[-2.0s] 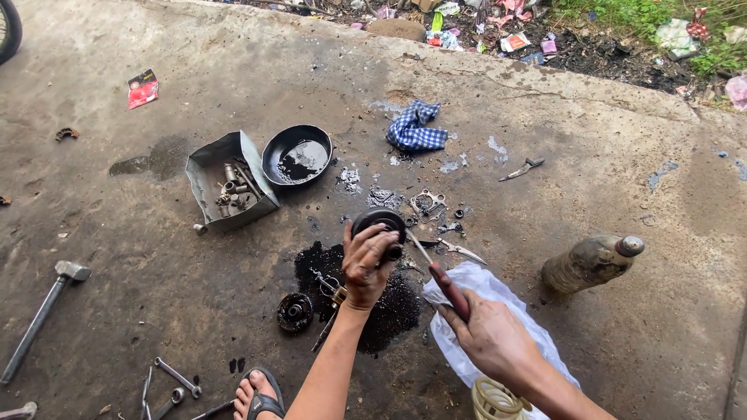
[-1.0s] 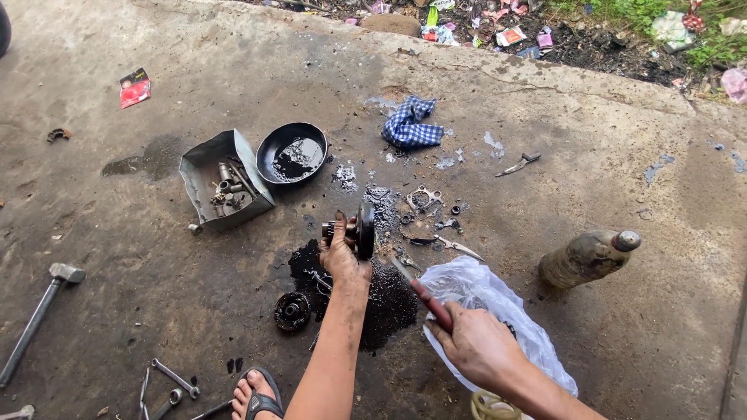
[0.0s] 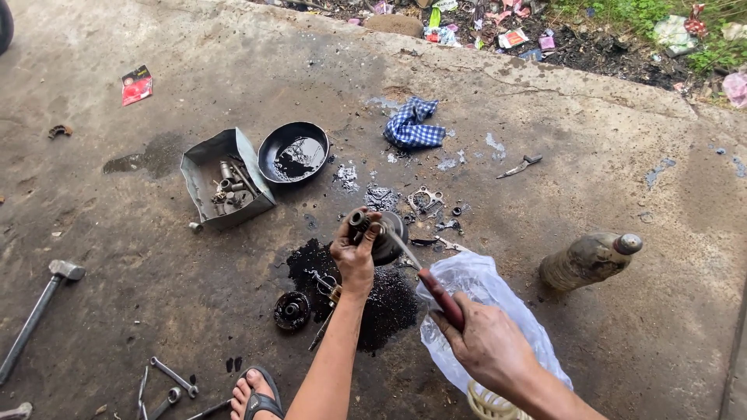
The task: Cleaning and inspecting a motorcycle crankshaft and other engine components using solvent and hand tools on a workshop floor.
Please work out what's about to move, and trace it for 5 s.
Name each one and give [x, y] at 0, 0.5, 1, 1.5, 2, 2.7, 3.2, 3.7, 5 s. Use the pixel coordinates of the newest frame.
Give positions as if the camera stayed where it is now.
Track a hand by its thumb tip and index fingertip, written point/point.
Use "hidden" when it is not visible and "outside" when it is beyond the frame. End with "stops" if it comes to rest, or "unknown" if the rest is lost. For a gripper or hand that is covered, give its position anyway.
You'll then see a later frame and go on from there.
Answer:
dark metal clutch drum with gear hub: [381, 233] [384, 227] [392, 235] [408, 262] [496, 339] [510, 338] [510, 338] [510, 338] hidden
red air blow gun with coiled hose: [440, 296] [440, 301] [439, 303] [574, 315] [614, 356] [619, 397] [618, 406] [618, 406] hidden
grimy plastic solvent bottle: [587, 260] [587, 260] [587, 260] [587, 260] [587, 260] [587, 260] [587, 260] [587, 260] [499, 297]
left hand: [379, 227]/[366, 210] [402, 242]/[396, 225] [415, 261]/[422, 258] [414, 262]/[404, 241] [505, 336]/[493, 311] [320, 276]/[310, 269] [305, 318]/[282, 299] [353, 296]/[319, 291] [328, 299]/[340, 278]
right hand: [431, 320]/[449, 330] [439, 321]/[459, 328] [432, 326]/[453, 338] [564, 349]/[579, 367] [608, 376]/outside [537, 348]/[550, 334] [625, 335]/[654, 316] [569, 305]/[624, 281] [483, 292]/[443, 256]

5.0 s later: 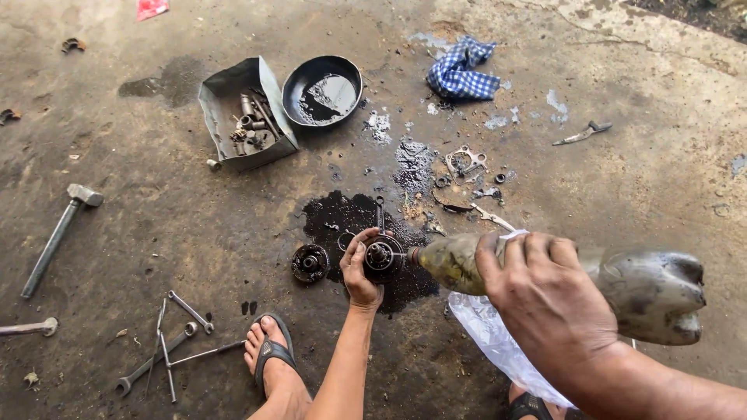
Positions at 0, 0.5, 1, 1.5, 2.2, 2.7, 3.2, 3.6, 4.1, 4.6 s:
steel motorcycle crankshaft: [381, 255] [384, 254] [385, 253] [392, 257] [395, 263] [381, 262] [386, 268] [392, 263] [398, 269] [395, 289]
grimy plastic solvent bottle: [560, 280] [554, 299] [560, 301] [596, 294] [578, 312] [576, 314] [573, 311] [568, 304] [563, 304] [575, 288]
left hand: [362, 249]/[375, 229] [364, 252]/[375, 229] [363, 250]/[376, 228] [373, 253]/[383, 235] [374, 260]/[387, 238] [359, 258]/[374, 237] [360, 257]/[376, 238] [371, 261]/[384, 239] [375, 266]/[388, 246] [368, 270]/[387, 271]
right hand: [536, 268]/[497, 224] [520, 282]/[495, 243] [520, 282]/[502, 237] [551, 272]/[533, 227] [532, 289]/[514, 246] [530, 291]/[512, 248] [524, 284]/[523, 259] [520, 289]/[509, 250] [520, 286]/[511, 253] [529, 269]/[532, 255]

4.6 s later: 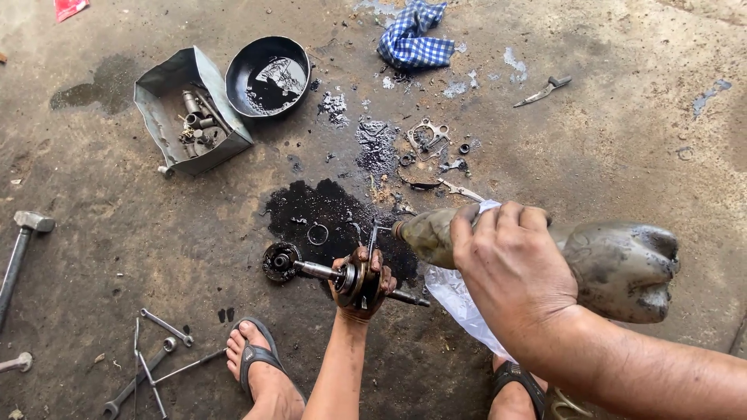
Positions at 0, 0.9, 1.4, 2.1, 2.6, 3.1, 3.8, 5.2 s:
steel motorcycle crankshaft: [358, 281] [369, 281] [342, 269] [333, 261] [333, 256] [351, 256] [358, 245] [350, 240]
grimy plastic solvent bottle: [543, 257] [545, 274] [540, 292] [550, 285] [576, 284] [521, 277] [526, 286] [724, 187]
left hand: [342, 261]/[361, 260] [355, 259]/[383, 259] [329, 269]/[331, 240] [323, 265]/[316, 233] [320, 256]/[321, 229] [337, 251]/[336, 227] [338, 247]/[341, 222] [330, 235]/[338, 214]
right hand: [496, 243]/[497, 228] [495, 258]/[495, 232] [494, 280]/[481, 239] [500, 269]/[489, 228] [524, 268]/[522, 239] [474, 267]/[465, 224] [475, 278]/[474, 234] [659, 206]/[745, 180]

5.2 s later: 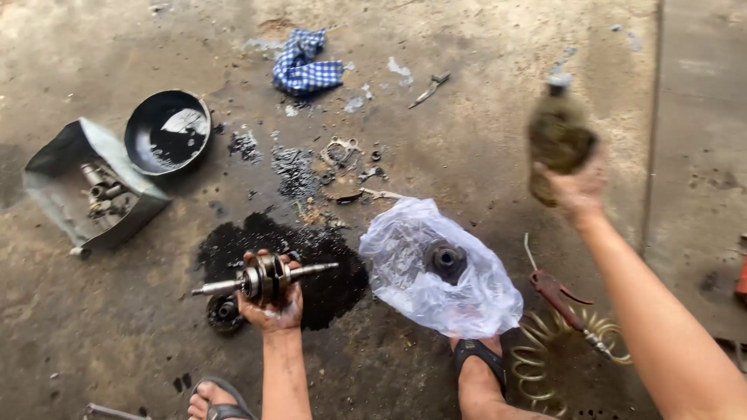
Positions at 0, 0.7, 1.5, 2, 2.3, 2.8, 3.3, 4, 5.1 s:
red air blow gun with coiled hose: [554, 296] [554, 296] [424, 314] [318, 313] [314, 307] [306, 314] [294, 323] [321, 285] [350, 279]
steel motorcycle crankshaft: [266, 279] [254, 276] [250, 218] [256, 214] [255, 213] [264, 223] [282, 228] [291, 248] [234, 256]
grimy plastic solvent bottle: [560, 140] [592, 198] stops
left hand: [243, 279]/[245, 257] [235, 278]/[233, 257] [226, 214]/[226, 195] [231, 206]/[230, 186] [230, 200]/[232, 184] [233, 208]/[245, 191] [251, 216]/[261, 199] [271, 232]/[271, 201] [202, 254]/[183, 219]
right hand: [529, 167]/[581, 129] [535, 252]/[580, 240] [442, 317]/[431, 314] [316, 300]/[347, 308] [307, 294]/[336, 304] [304, 301]/[334, 312] [293, 307]/[324, 317] [319, 280]/[354, 290] [349, 278]/[373, 286]

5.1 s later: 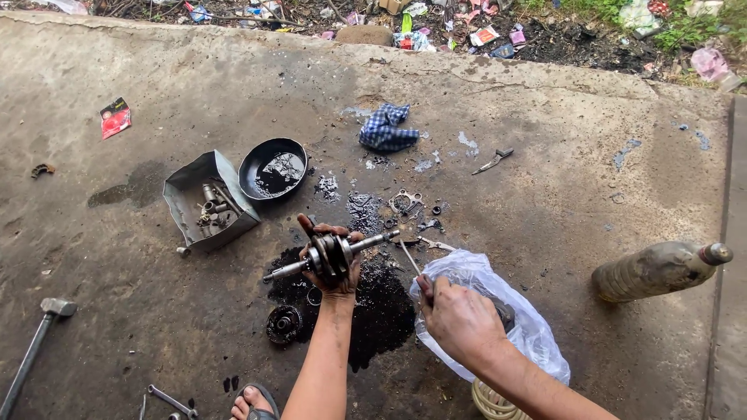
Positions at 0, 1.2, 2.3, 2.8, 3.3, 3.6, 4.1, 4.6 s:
red air blow gun with coiled hose: [425, 288] [416, 290] [399, 303] [394, 316] [401, 306] [397, 310] [390, 318] [382, 319]
steel motorcycle crankshaft: [329, 255] [326, 248] [330, 269] [339, 260] [342, 256] [344, 256] [353, 259] [372, 268]
left hand: [308, 247]/[302, 218] [312, 244]/[307, 226] [308, 252]/[303, 245] [321, 254]/[322, 238] [331, 250]/[335, 233] [335, 254]/[336, 235] [331, 256]/[345, 235] [351, 263]/[368, 243]
right hand: [418, 295]/[437, 309] [408, 288]/[427, 302] [391, 313]/[411, 321] [385, 319]/[408, 332] [393, 314]/[413, 324] [392, 320]/[411, 327] [385, 327]/[409, 338] [384, 323]/[409, 338]

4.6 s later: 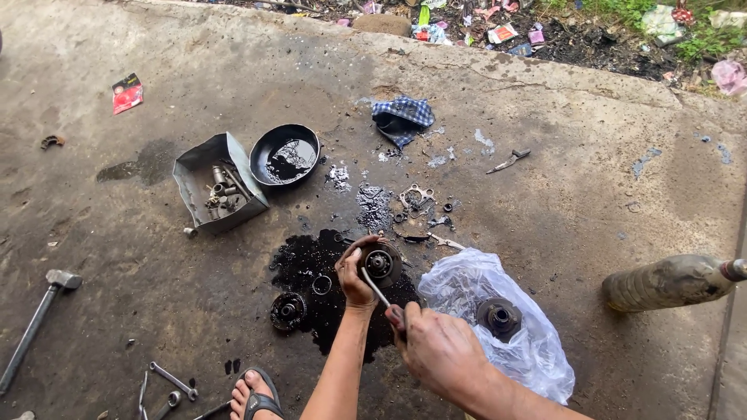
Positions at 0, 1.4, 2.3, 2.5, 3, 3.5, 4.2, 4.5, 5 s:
red air blow gun with coiled hose: [397, 318] [400, 324] [611, 342] [636, 375] [636, 375] hidden hidden hidden hidden
steel motorcycle crankshaft: [378, 264] [364, 246] [332, 264] [337, 263] [354, 269] [356, 274] stops
grimy plastic solvent bottle: [670, 283] [670, 283] [670, 283] [670, 283] [636, 228] [547, 287] [523, 267] stops
left hand: [357, 257]/[375, 237] [345, 247]/[356, 224] [313, 262]/[333, 241] [319, 264]/[347, 239] [335, 270]/[362, 244] [336, 276]/[360, 251] [341, 271]/[356, 252] [340, 272]/[355, 254] [335, 276]/[357, 253]
right hand: [390, 320]/[414, 336] [394, 324]/[416, 336] [597, 363]/[628, 368] [603, 328]/[659, 334] [609, 257]/[647, 226] [526, 306]/[496, 255] [487, 281]/[481, 258] [484, 278]/[481, 262] [485, 280]/[483, 265]

